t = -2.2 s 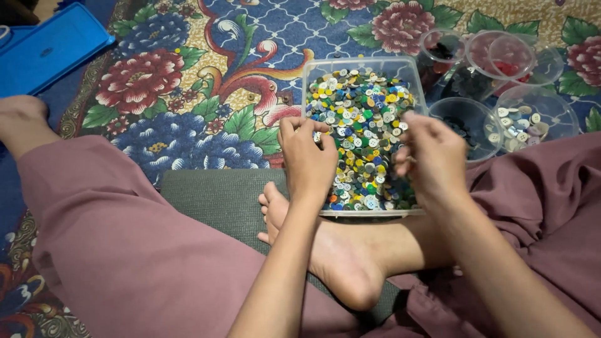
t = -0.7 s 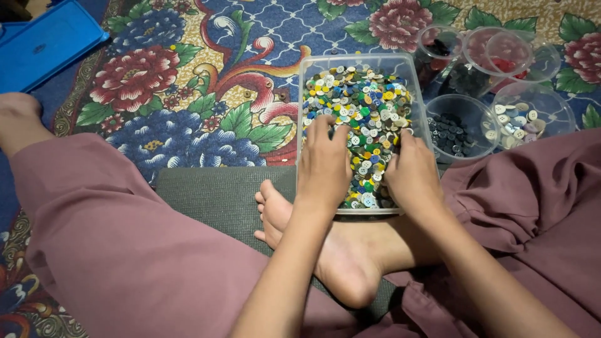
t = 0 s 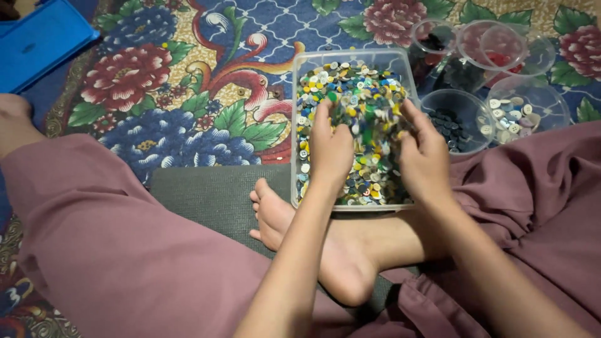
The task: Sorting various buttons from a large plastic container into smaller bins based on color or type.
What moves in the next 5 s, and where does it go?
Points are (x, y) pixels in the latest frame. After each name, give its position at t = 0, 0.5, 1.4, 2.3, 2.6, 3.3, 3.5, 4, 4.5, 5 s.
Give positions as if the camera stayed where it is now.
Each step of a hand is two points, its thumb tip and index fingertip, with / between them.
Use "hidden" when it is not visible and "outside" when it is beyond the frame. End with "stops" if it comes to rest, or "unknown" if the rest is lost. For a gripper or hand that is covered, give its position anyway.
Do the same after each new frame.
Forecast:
pile of mixed colorful buttons: (362, 130) (358, 131) (351, 121) (348, 122) stops
left hand: (340, 128)/(335, 98) (315, 142)/(321, 119) (366, 162)/(334, 165) (340, 190)/(308, 177) (365, 178)/(337, 181) (299, 126)/(310, 104) (300, 152)/(297, 133) (315, 159)/(308, 144) (313, 156)/(314, 147) (314, 149)/(314, 147)
right hand: (406, 135)/(403, 99) (401, 144)/(388, 127) (367, 160)/(366, 173) (379, 185)/(388, 187) (365, 174)/(379, 184) (390, 102)/(385, 91) (379, 136)/(371, 120) (368, 155)/(373, 140) (376, 146)/(374, 135) (377, 145)/(372, 134)

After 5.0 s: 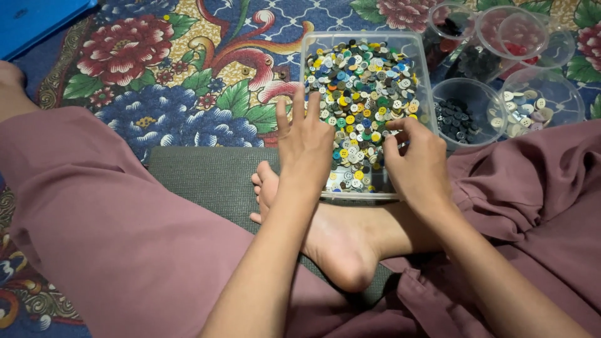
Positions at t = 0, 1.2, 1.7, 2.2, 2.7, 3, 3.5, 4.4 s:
left hand: (324, 138)/(324, 136) (309, 141)/(315, 136) (309, 140)/(315, 136) (315, 140)/(315, 137) (327, 150)/(320, 136) (322, 145)/(319, 137) (308, 139)/(314, 132) (368, 117)/(354, 83)
right hand: (393, 138)/(388, 126) (402, 131)/(390, 119) (401, 133)/(389, 122) (396, 135)/(385, 124) (394, 136)/(385, 125) (394, 137)/(383, 127) (394, 136)/(383, 128) (372, 152)/(399, 111)

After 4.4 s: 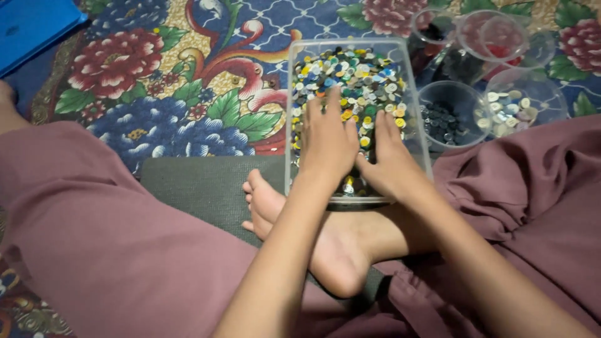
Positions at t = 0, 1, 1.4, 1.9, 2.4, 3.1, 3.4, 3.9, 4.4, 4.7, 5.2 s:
left hand: (350, 121)/(335, 89) (346, 134)/(347, 112) (346, 141)/(344, 145) (316, 121)/(322, 113) (298, 129)/(303, 100) (346, 110)/(336, 103) (336, 104)/(331, 102) (330, 113)/(334, 113) (320, 137)/(327, 126) (325, 136)/(330, 130) (359, 140)/(355, 134)
right hand: (357, 156)/(381, 115) (358, 143)/(354, 152) (372, 143)/(366, 143) (365, 117)/(372, 90) (330, 133)/(328, 104) (361, 156)/(357, 155) (364, 156)/(356, 153) (379, 132)/(377, 116) (370, 143)/(372, 129) (369, 138)/(369, 134) (412, 111)/(414, 109)

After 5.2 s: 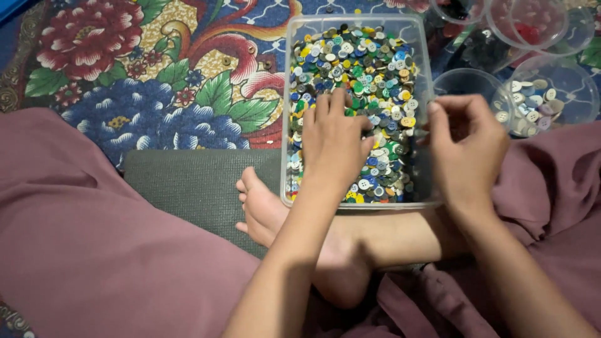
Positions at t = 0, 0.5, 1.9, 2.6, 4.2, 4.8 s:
pile of mixed colorful buttons: (354, 115) (364, 113) (350, 115) (356, 117) (369, 157) (369, 157)
left hand: (368, 137)/(364, 129) (409, 102)/(406, 98) (306, 104)/(313, 94) (335, 44)/(333, 38) (372, 135)/(374, 130) outside
right hand: (433, 110)/(436, 108) (479, 108)/(484, 98) (344, 113)/(341, 113) (387, 113)/(389, 118) (414, 121)/(428, 123) (436, 129)/(441, 117)

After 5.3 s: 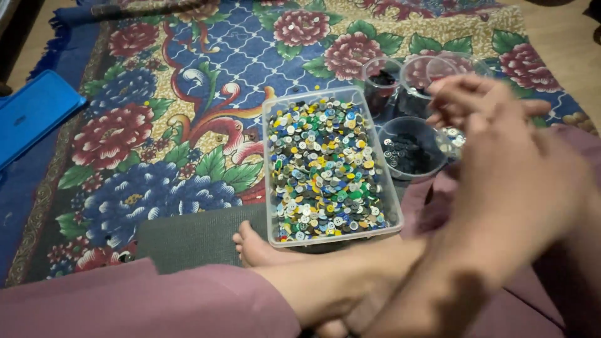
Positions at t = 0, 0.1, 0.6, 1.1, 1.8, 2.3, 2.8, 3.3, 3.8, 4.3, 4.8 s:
pile of mixed colorful buttons: (327, 169) (327, 169) (327, 169) (315, 149) (315, 144) (317, 158) (325, 161) (317, 150) stops
left hand: (442, 141)/(485, 124) (503, 131)/(501, 116) (323, 151)/(326, 147) (305, 117)/(289, 94) (325, 156)/(317, 155) (291, 102)/(279, 109) (298, 88)/(297, 104) (306, 120)/(311, 128) (308, 145)/(309, 146) (308, 123)/(306, 124) (313, 123)/(313, 125)
right hand: (464, 99)/(506, 98) (446, 78)/(443, 81) (363, 138)/(352, 130) (332, 139)/(333, 123) (336, 136)/(334, 130) (324, 100)/(338, 86) (332, 89)/(337, 103) (329, 126)/(325, 131) (340, 127)/(337, 126) (331, 127)/(328, 121) (327, 118)/(328, 118)

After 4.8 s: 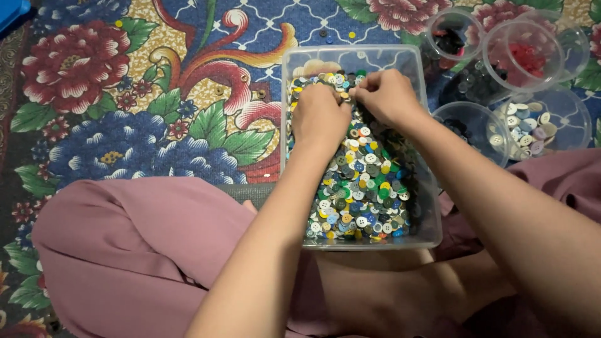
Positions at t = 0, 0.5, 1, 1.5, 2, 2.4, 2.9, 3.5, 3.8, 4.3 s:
dark round button: hidden (360, 87) (371, 102) (509, 70) hidden hidden hidden hidden hidden hidden
left hand: (340, 109)/(339, 109) (347, 98)/(343, 95) (355, 106)/(356, 103) (445, 131)/(442, 131) (437, 118)/(438, 118) (311, 124)/(303, 102) (320, 103)/(328, 103) (316, 118)/(319, 116) (317, 127)/(315, 116) (343, 106)/(337, 111)
right hand: (355, 95)/(356, 95) (367, 88)/(363, 86) (381, 100)/(373, 98) (526, 73)/(518, 79) (481, 99)/(480, 92) (496, 77)/(492, 62) (377, 134)/(372, 128) (380, 140)/(373, 133) (374, 146)/(369, 137) (363, 106)/(360, 110)

